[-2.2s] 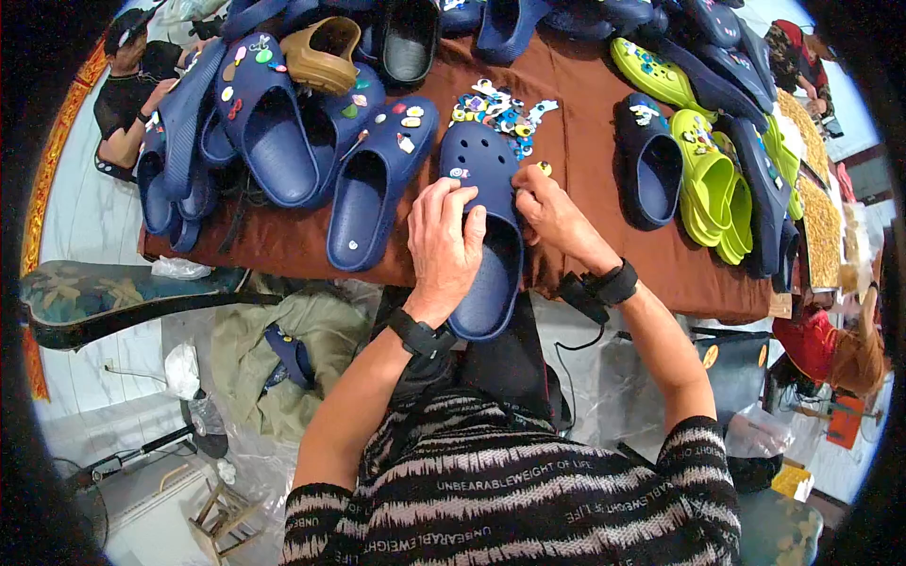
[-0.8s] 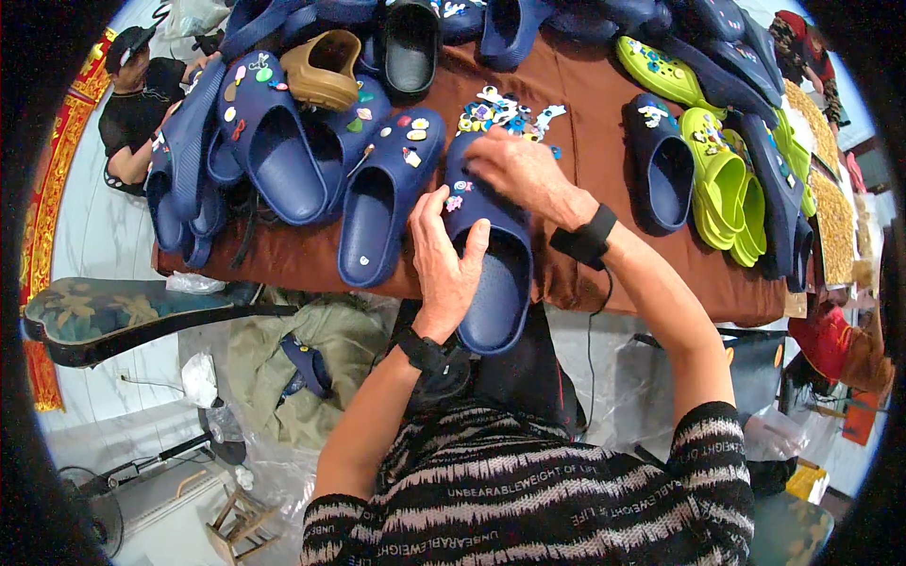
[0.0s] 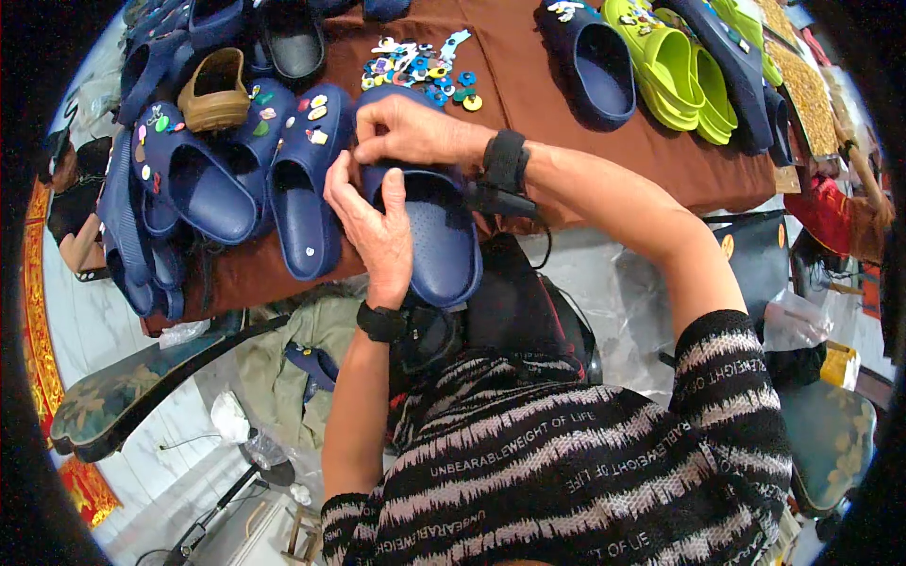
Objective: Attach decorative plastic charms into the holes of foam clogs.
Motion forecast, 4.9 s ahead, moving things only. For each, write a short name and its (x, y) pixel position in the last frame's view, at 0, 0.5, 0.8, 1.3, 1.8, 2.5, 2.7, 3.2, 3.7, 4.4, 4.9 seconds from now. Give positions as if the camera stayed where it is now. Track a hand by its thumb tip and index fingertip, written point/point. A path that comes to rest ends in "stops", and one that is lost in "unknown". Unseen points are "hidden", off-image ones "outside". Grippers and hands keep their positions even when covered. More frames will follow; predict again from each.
white long-eared character charm: hidden hidden hidden hidden hidden hidden hidden (398, 53) (405, 73) (404, 111) (396, 107)
left hand: (396, 170)/(341, 153) (397, 169)/(351, 153) (394, 171)/(349, 154) (395, 172)/(350, 155) (393, 174)/(370, 160) (398, 178)/(375, 164) (399, 178)/(376, 164) (409, 175)/(382, 159) (407, 174)/(383, 157) (415, 171)/(389, 156) unknown
right hand: (353, 160)/(364, 154) (392, 64)/(378, 51) (377, 156)/(360, 157) (375, 156)/(361, 148) (429, 76)/(432, 73) (461, 59)/(447, 52) (412, 43)/(404, 44) (405, 61)/(406, 52) (417, 75)/(411, 73) (407, 98)/(411, 101) (404, 119)/(402, 102)

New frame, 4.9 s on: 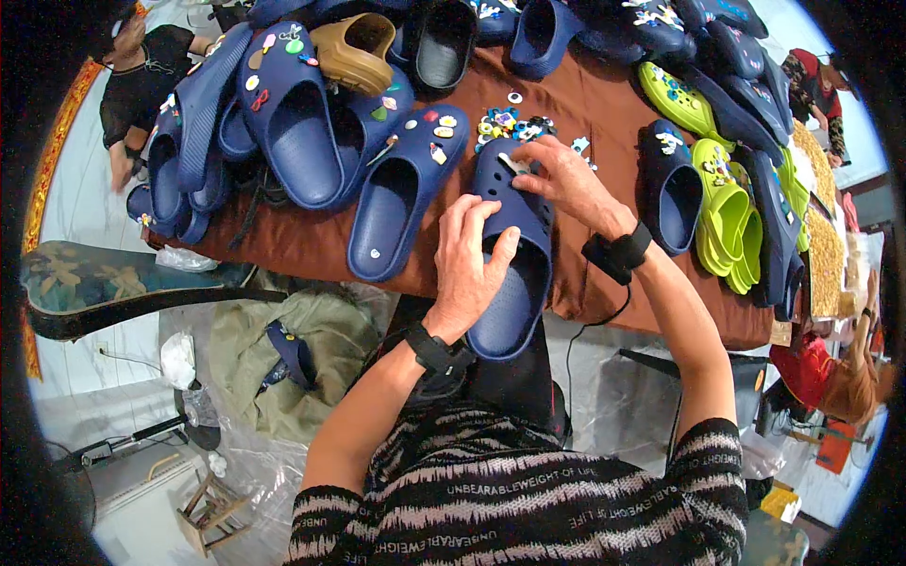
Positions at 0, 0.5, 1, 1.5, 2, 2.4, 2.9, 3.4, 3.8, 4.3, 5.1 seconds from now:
white long-eared character charm: (512, 164) (537, 137) (515, 159) (509, 158) (522, 156) (523, 151) (510, 159) (509, 162) (513, 159) (507, 163) (514, 156)
right hand: (516, 179)/(518, 163) (546, 149)/(546, 140) (535, 175)/(532, 166) (544, 179)/(532, 168) (543, 177)/(543, 163) (539, 169)/(536, 157) (530, 177)/(527, 166) (533, 179)/(528, 171) (523, 174)/(529, 166) (519, 186)/(521, 175) (533, 173)/(530, 160)

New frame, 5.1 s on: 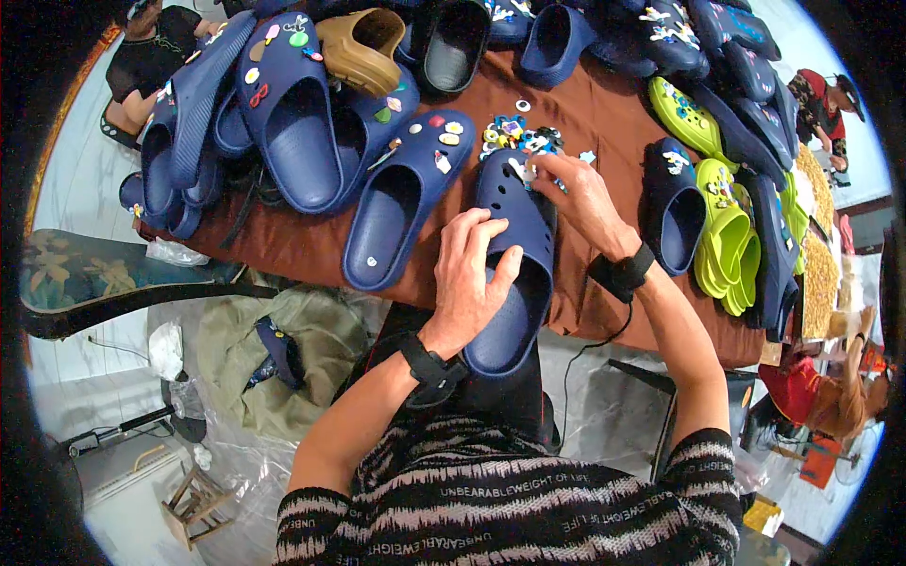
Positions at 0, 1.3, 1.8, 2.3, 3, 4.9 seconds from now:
right hand: (538, 186)/(535, 172) (514, 175)/(546, 186) (522, 173)/(544, 171) (516, 174)/(531, 171) (581, 198)/(581, 183) (570, 180)/(574, 189)

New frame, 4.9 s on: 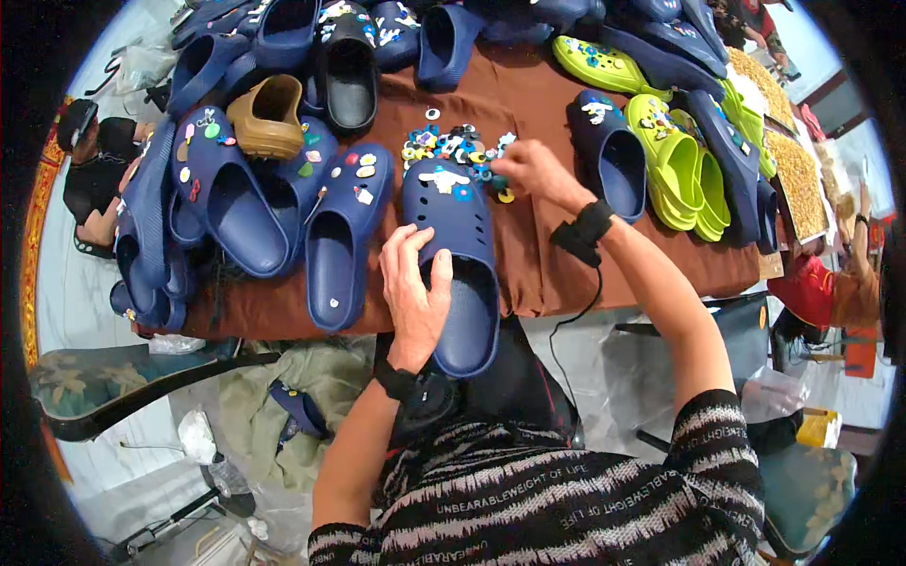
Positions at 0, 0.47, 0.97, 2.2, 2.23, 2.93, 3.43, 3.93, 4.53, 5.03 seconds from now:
blue and white lettering charm: (504, 141) (499, 149) (500, 147) (468, 222) (469, 222) (477, 226) stops
round yellow charm: (505, 195) (505, 195) (505, 195) (505, 195) (505, 195) (505, 195) (509, 192) (489, 243) (482, 243) (469, 253)
right hand: (493, 168)/(502, 175) (511, 154)/(501, 145) (505, 149)/(501, 135) (490, 252)/(486, 243) (490, 253)/(486, 244) (505, 204)/(511, 193) (507, 192)/(513, 203) (492, 233)/(490, 256) (478, 240)/(505, 262) (465, 252)/(499, 253)

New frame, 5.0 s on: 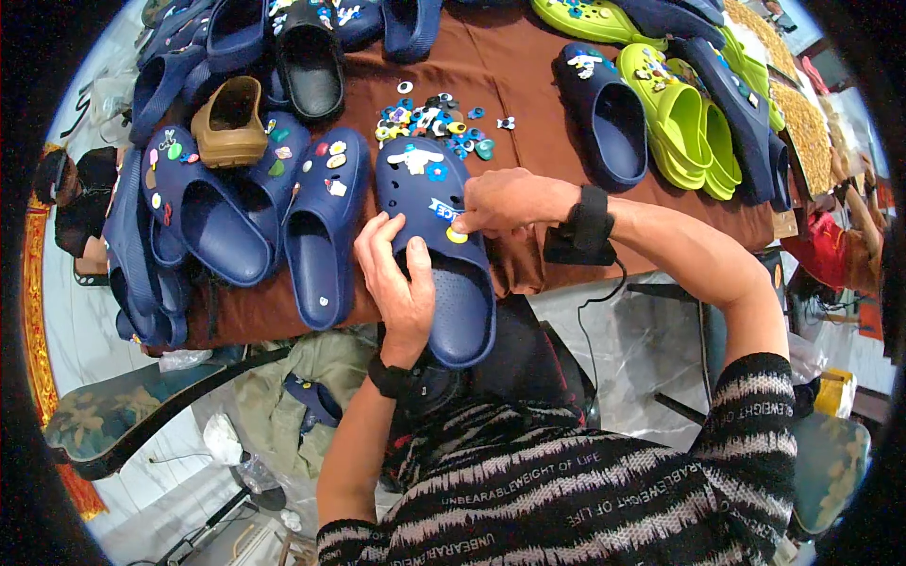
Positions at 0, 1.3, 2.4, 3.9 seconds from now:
small white figure charm: (505, 123) (503, 123) (458, 192) (458, 195)
right hand: (455, 231)/(493, 228) (503, 151)/(499, 140) (460, 191)/(470, 195) (482, 157)/(492, 139)

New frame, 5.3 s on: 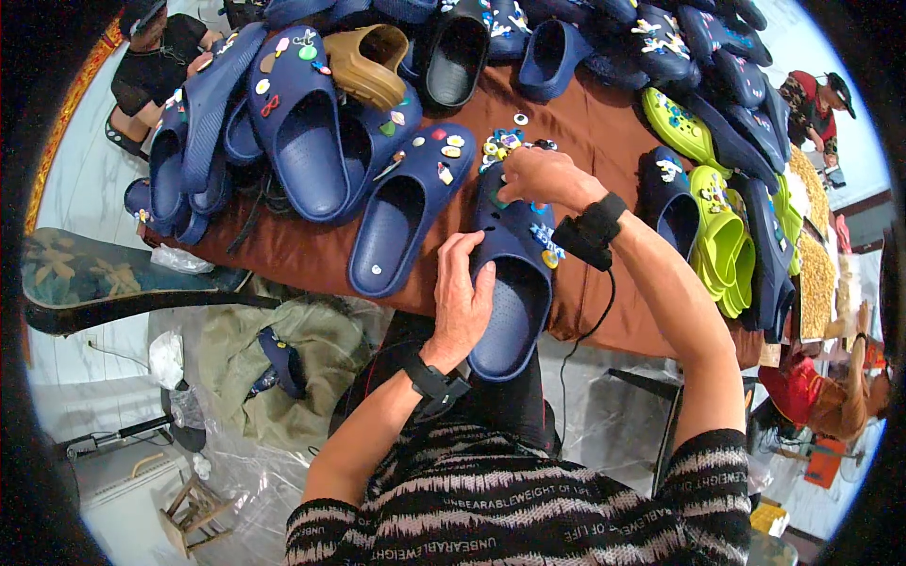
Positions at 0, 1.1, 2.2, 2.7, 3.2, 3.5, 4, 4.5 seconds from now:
small dark blue charm: hidden (569, 170) (559, 169) (523, 212) (495, 212) stops
right hand: (503, 200)/(517, 188) (580, 193)/(581, 185) (561, 170)/(558, 179) (527, 210)/(534, 206) (496, 211)/(513, 214) (491, 214)/(525, 216) (498, 214)/(529, 210) (572, 175)/(572, 160)

